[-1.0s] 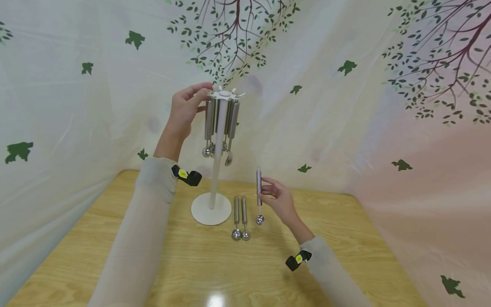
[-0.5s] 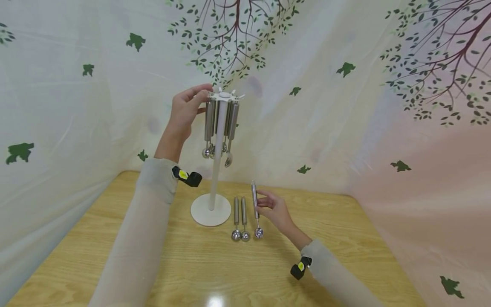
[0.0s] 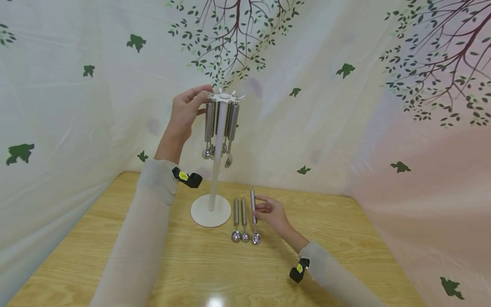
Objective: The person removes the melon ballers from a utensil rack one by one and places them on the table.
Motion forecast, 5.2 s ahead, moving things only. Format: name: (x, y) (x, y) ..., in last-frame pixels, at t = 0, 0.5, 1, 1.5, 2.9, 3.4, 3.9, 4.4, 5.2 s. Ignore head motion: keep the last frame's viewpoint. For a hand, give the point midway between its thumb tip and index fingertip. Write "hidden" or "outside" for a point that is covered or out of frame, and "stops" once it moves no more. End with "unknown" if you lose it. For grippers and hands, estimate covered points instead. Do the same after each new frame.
large steel melon baller: (208, 131) (208, 131) (208, 131) (208, 131) (208, 131) (208, 131) (208, 131) (208, 131) (219, 134)
left hand: (211, 91) (211, 91) (211, 91) (211, 90) (211, 91) (212, 91) (210, 90) (221, 92) (226, 96)
right hand: (255, 205) (255, 206) (254, 209) (253, 210) (252, 217) (252, 218) (252, 213) (251, 188) (241, 132)

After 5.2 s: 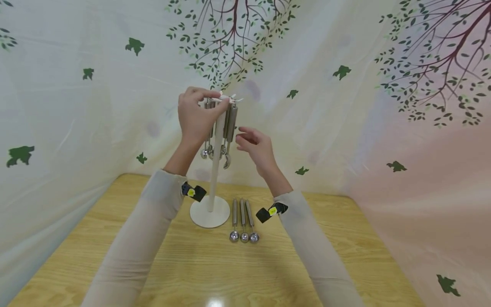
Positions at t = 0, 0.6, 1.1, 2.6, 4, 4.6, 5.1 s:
large steel melon baller: (218, 136) (226, 138) (222, 139) (227, 142) (241, 150) (256, 170) (261, 182)
left hand: (224, 98) (209, 94) (211, 91) (210, 93) (210, 93) (212, 96) (212, 97)
right hand: (239, 133) (232, 131) (228, 131) (230, 134) (244, 142) (257, 163) (264, 174)

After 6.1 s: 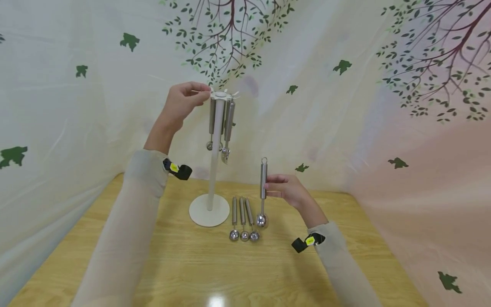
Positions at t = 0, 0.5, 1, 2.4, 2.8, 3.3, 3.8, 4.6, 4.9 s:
large steel melon baller: (263, 193) (266, 207) (267, 216) (262, 219) stops
right hand: (265, 184) (268, 197) (268, 204) (263, 206) (261, 207) (261, 208) stops

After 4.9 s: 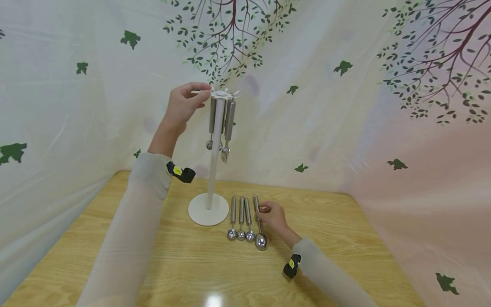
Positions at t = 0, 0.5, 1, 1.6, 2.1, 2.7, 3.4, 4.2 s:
right hand: (258, 211) (259, 209) (252, 176) (239, 132) (234, 126) (229, 127) (228, 129) (234, 131)

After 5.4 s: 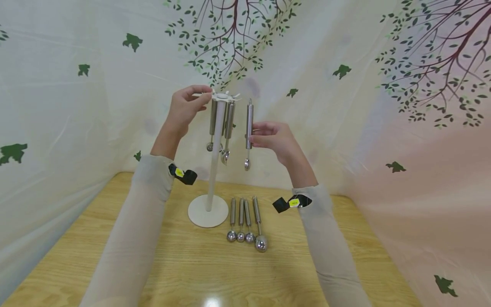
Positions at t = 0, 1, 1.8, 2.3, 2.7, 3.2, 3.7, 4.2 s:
small oval steel melon baller: (249, 136) (268, 172) (276, 201) (275, 215) (274, 219) (273, 220) stops
right hand: (250, 133) (270, 169) (277, 197) (277, 211) (275, 214) (273, 216) stops

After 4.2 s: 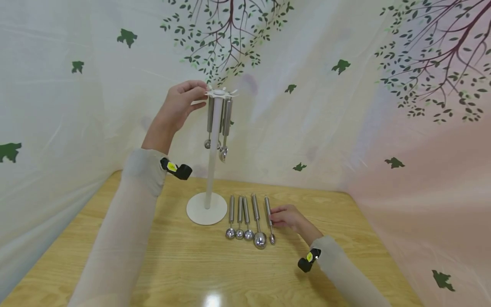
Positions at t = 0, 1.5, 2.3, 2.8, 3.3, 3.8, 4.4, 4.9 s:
right hand: (270, 215) (267, 213) (266, 214) (265, 213) (266, 204) (253, 167) (239, 128) (232, 123)

